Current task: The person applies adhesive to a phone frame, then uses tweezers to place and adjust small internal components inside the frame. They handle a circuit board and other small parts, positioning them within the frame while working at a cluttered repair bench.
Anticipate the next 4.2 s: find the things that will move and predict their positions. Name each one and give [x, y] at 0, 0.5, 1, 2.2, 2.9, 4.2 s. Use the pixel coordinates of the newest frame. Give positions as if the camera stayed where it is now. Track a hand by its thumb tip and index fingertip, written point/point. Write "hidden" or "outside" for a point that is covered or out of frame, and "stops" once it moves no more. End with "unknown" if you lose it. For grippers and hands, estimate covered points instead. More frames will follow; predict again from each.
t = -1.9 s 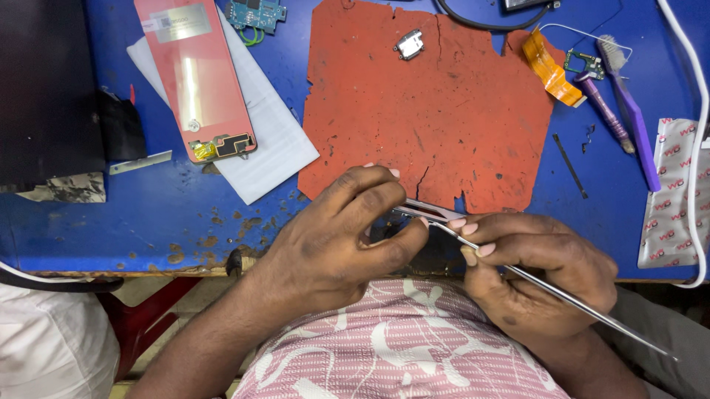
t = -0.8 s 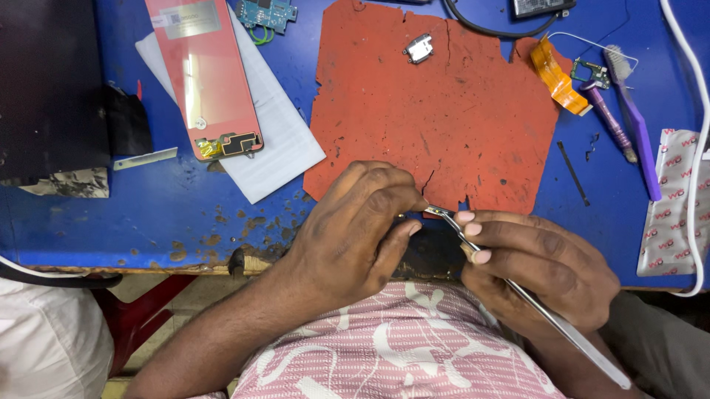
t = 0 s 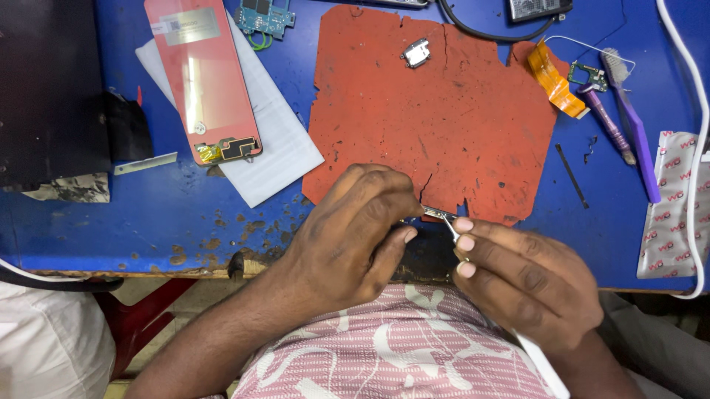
long curved-tip metal tweezers: [519, 332] [509, 345] [545, 307] [549, 293] stops
right hand: [449, 259]/[472, 264] [448, 267]/[461, 268] [463, 250]/[500, 256] [470, 239]/[496, 246] [467, 239]/[495, 246] [467, 241]/[490, 249]

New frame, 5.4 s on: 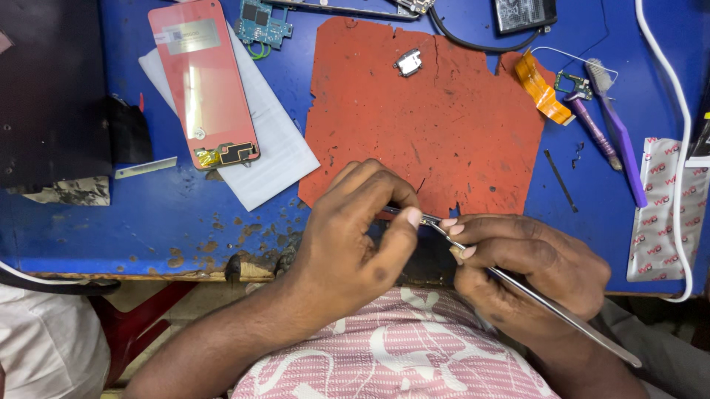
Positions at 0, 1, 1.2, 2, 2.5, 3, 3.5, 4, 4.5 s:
white phone midframe with black rim: [430, 219] [428, 220] [429, 220] [426, 209] [416, 210] [426, 226] [423, 231] stops
long curved-tip metal tweezers: [532, 294] [532, 295] [531, 295] [555, 247] [562, 217] [526, 226] [489, 216] [482, 224] [480, 226]
left hand: [406, 216]/[405, 215] [401, 219]/[400, 217] [402, 220]/[401, 218] [377, 208]/[402, 180] [377, 196]/[387, 165] [373, 210]/[392, 197] [365, 220]/[396, 212] [364, 223]/[393, 218] [368, 218]/[390, 209]
right hand: [454, 241]/[479, 248] [454, 243]/[481, 248] [453, 244]/[480, 250] [473, 213]/[508, 212] [491, 198]/[524, 192] [470, 218]/[468, 207] [442, 238]/[443, 232] [436, 242]/[447, 241] [440, 232]/[443, 228]

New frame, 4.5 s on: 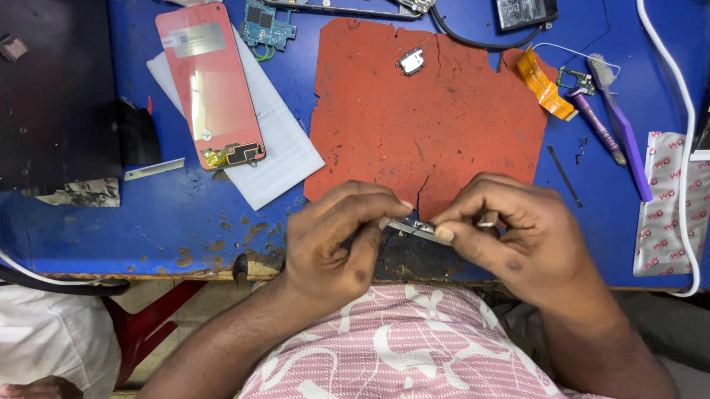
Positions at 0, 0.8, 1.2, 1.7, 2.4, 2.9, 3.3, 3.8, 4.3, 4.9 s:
white phone midframe with black rim: [427, 231] [435, 222] [434, 213] [427, 217] stops
long curved-tip metal tweezers: [488, 224] [595, 244] [526, 302] [513, 300] [511, 296] [512, 302] [501, 305] [500, 301] [495, 300] [520, 295]
left hand: [375, 216]/[398, 208] [374, 213]/[382, 202] [379, 209]/[387, 199] [380, 213]/[387, 205] [380, 214]/[389, 209] [380, 216]/[390, 210] [377, 217]/[389, 211] [371, 218]/[395, 209] [367, 228]/[399, 213] [363, 226]/[400, 215]
right hand: [447, 230]/[450, 226] [577, 252]/[548, 236] [456, 243]/[479, 242] [448, 241]/[464, 242] [442, 243]/[457, 241] [436, 256]/[448, 254] [435, 259]/[446, 246] [432, 259]/[444, 248] [430, 257]/[441, 248] [443, 247]/[461, 243]

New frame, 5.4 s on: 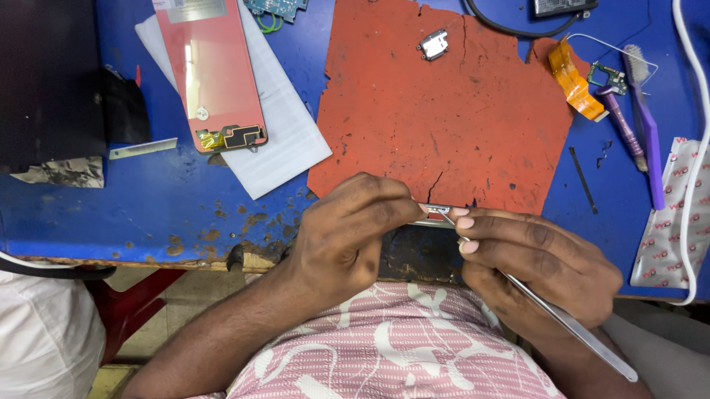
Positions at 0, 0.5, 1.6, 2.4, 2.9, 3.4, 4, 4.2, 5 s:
long curved-tip metal tweezers: [536, 298] [532, 298] [530, 299] [535, 303] [541, 308] [606, 290] [574, 306] [574, 305] [570, 298]
left hand: [376, 217]/[416, 210] [373, 217]/[415, 209] [378, 220]/[420, 207] [377, 222]/[422, 211] [378, 224]/[422, 215] [390, 224]/[417, 223] [388, 220]/[411, 215] [378, 224]/[406, 214] [374, 222]/[403, 209]
right hand: [457, 245]/[472, 241] [454, 249]/[466, 248] [454, 245]/[471, 240] [456, 251]/[472, 245] [458, 259]/[472, 250] [537, 240]/[567, 252] [477, 252]/[507, 254] [473, 248]/[502, 249] [469, 248]/[498, 245]

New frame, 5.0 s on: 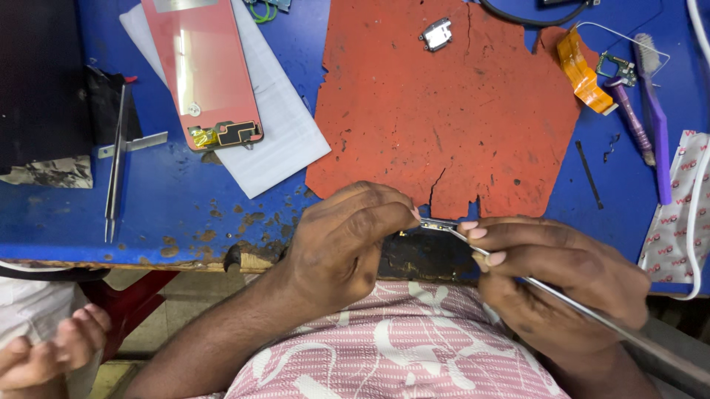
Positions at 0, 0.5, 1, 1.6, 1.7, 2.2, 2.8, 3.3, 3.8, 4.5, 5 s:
white phone midframe with black rim: [440, 225] [436, 228] [437, 226] [435, 237] [432, 235] [435, 210] [440, 219] [446, 212] [455, 201] [429, 182] [449, 183]
long curved-tip metal tweezers: [577, 306] [561, 305] [630, 259] [513, 256] [511, 256] [490, 210] [650, 217] [652, 226] [632, 232] [646, 238] [687, 222]
left hand: [372, 222]/[403, 211] [377, 227]/[405, 209] [384, 211]/[380, 153] [385, 209]/[385, 152] [385, 207]/[385, 152] [353, 182]/[351, 171] [346, 204]/[364, 195] [393, 246]/[405, 178] [405, 238]/[392, 129] [381, 226]/[382, 147] [357, 182]/[352, 155]
right hand: [471, 251]/[502, 250] [466, 250]/[486, 251] [564, 238]/[555, 211] [465, 214]/[470, 194] [465, 212]/[470, 194] [466, 181]/[469, 172] [566, 177]/[566, 181] [646, 210]/[592, 218] [672, 218]/[610, 223] [701, 255]/[606, 228] [687, 214]/[668, 199]

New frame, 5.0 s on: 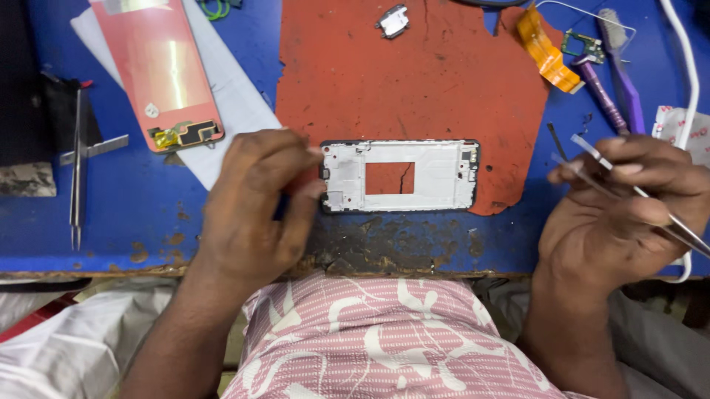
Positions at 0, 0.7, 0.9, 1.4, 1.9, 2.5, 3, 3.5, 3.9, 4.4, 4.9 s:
white phone midframe with black rim: [399, 176] [399, 176] [399, 176] [396, 185] [403, 182] [409, 176] [364, 169] stops
long curved-tip metal tweezers: [643, 197] outside outside [580, 230] [584, 201] [550, 153] [541, 138] [520, 131] [519, 138] [505, 143] [486, 135]
left hand: [324, 181]/[311, 153] [295, 193]/[284, 193] [323, 191]/[299, 171] [399, 232]/[403, 156] [398, 224]/[417, 136] [394, 214]/[423, 133] [370, 242]/[380, 227] [214, 219]/[217, 204] [196, 141]/[174, 132] [172, 118]/[160, 111] [236, 59]/[256, 50]
right hand: [639, 189]/[626, 178] [695, 211]/[699, 187] [672, 219]/[668, 204] [543, 185]/[551, 184] [546, 170]/[548, 168] [540, 162]/[539, 151] [527, 172]/[538, 155] [519, 168]/[528, 146] [516, 155]/[527, 142] [505, 156]/[515, 137] [494, 157]/[504, 138]

